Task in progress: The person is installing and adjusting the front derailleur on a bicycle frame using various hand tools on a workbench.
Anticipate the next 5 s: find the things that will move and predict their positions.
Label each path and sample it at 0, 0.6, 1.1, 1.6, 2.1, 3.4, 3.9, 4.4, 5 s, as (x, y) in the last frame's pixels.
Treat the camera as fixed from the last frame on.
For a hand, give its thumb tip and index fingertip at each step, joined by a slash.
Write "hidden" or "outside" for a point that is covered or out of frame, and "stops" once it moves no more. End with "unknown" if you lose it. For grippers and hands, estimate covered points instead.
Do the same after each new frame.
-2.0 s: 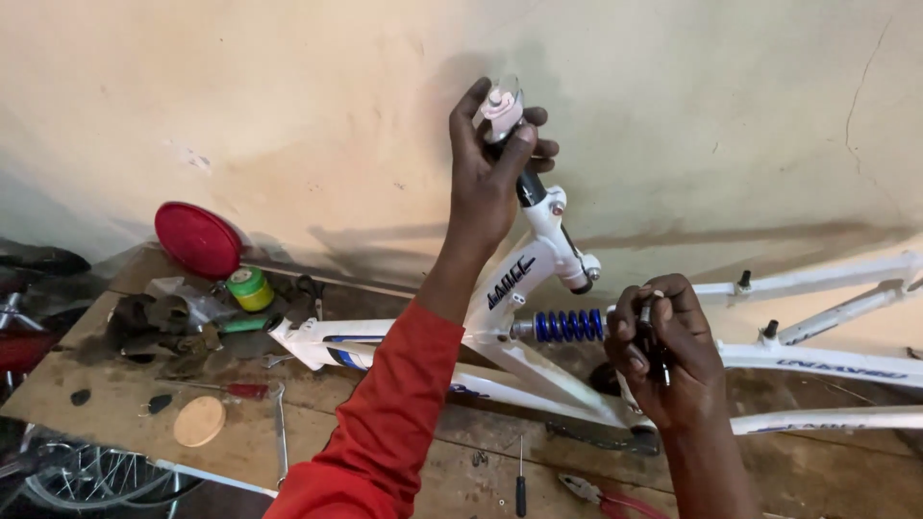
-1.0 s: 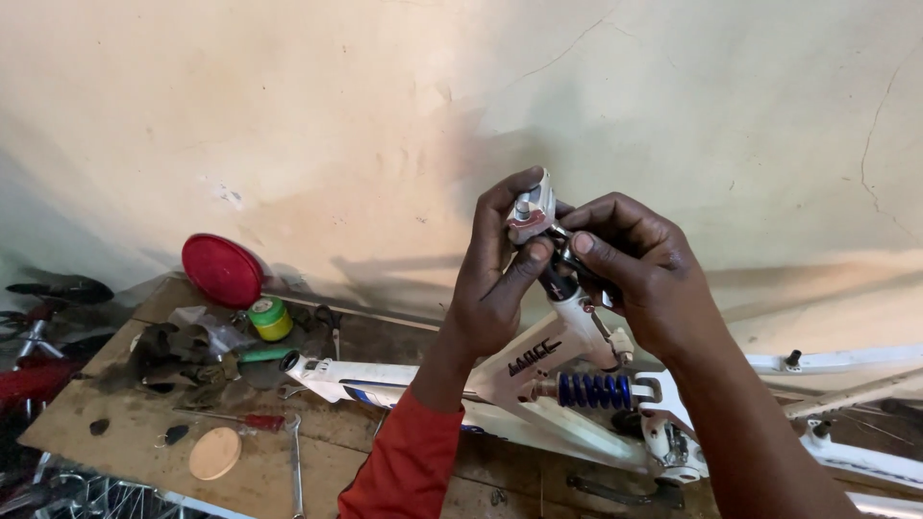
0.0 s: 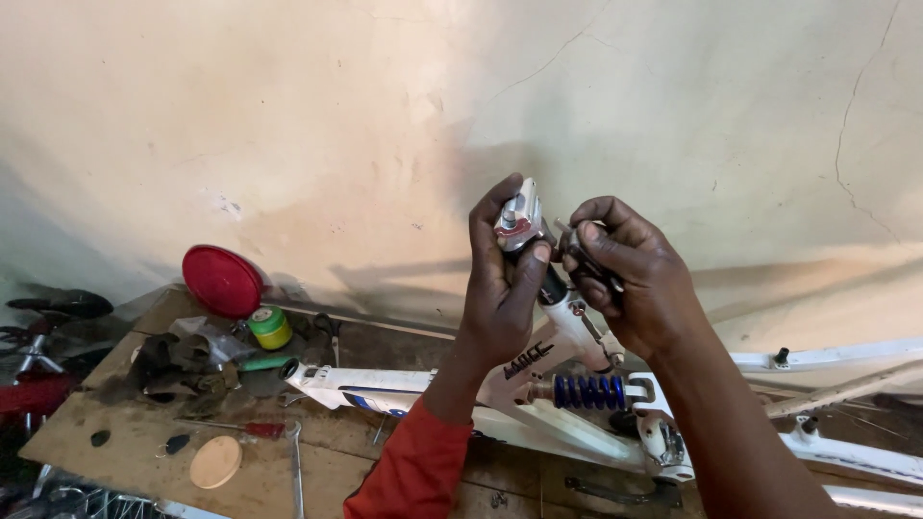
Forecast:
folding hex key multi-tool: (587, 259) (600, 255) (603, 256) (607, 256) (607, 274) (581, 293) (576, 306) (574, 304) (571, 312)
left hand: (536, 245)/(513, 180) (575, 248)/(584, 241) (583, 244)/(585, 236) (584, 246)/(585, 236) (566, 244)/(573, 245) (557, 272)/(497, 234) unknown
right hand: (587, 229)/(577, 219) (609, 273)/(601, 218) (599, 262)/(589, 223) (595, 251)/(595, 232) (581, 270)/(583, 257) (563, 289)/(569, 286) (562, 302)/(569, 287) (563, 303)/(569, 295) (555, 313)/(558, 298)

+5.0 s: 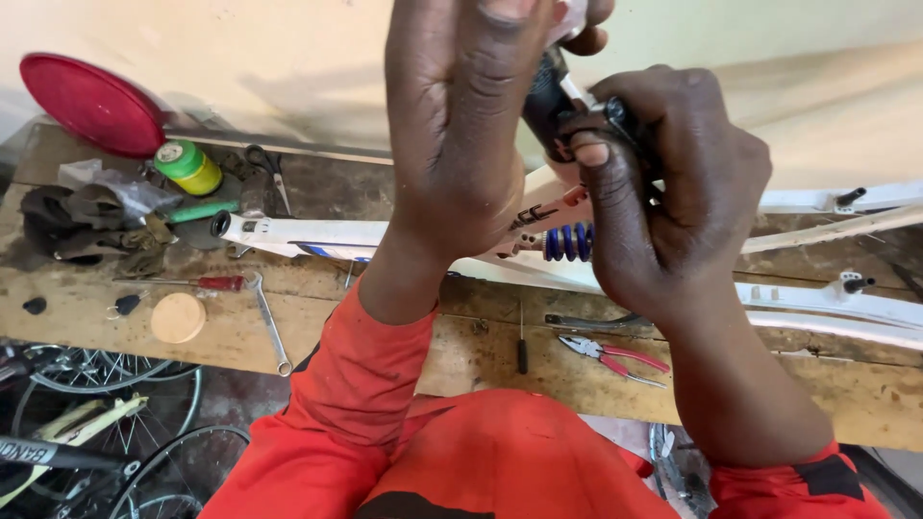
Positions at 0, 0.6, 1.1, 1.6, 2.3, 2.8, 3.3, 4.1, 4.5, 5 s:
folding hex key multi-tool: (620, 137) (606, 137) (607, 140) (656, 94) (641, 104) (639, 108) (641, 107) (630, 121) (636, 113) (621, 116)
left hand: outside/(558, 11) outside/(523, 10) (516, 13)/(514, 40) (510, 11)/outside (499, 9)/outside (500, 11)/outside (500, 8)/outside (499, 13)/outside (498, 13)/outside (496, 18)/outside
right hand: (596, 141)/(593, 109) (593, 138)/(579, 117) (599, 149)/(578, 123) (638, 91)/(617, 87) (617, 100)/(600, 114) (615, 108)/(595, 96) (622, 85)/(623, 80) (568, 133)/(627, 78) (582, 126)/(599, 116) (583, 135)/(633, 65)

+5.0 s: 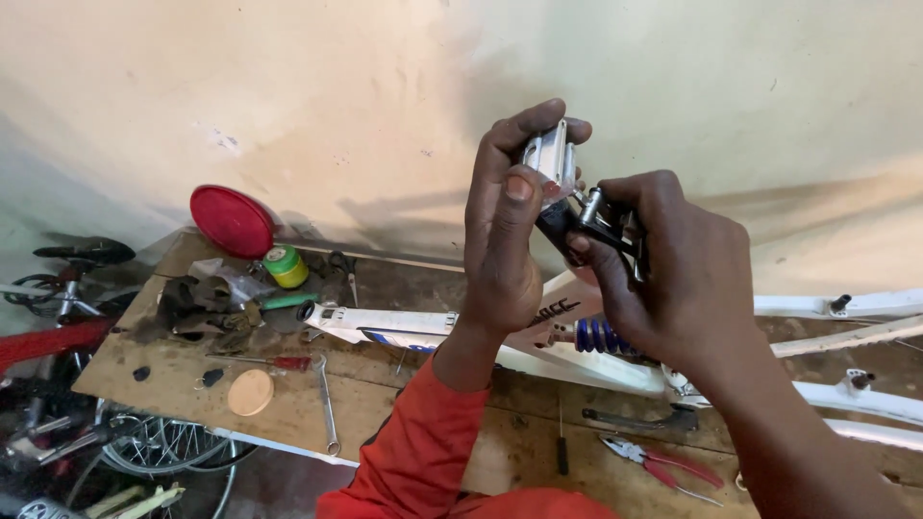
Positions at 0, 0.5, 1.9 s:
folding hex key multi-tool: (610, 226) (623, 234) (629, 238)
right hand: (586, 237)/(615, 197) (587, 229)/(588, 216) (610, 200)/(588, 229)

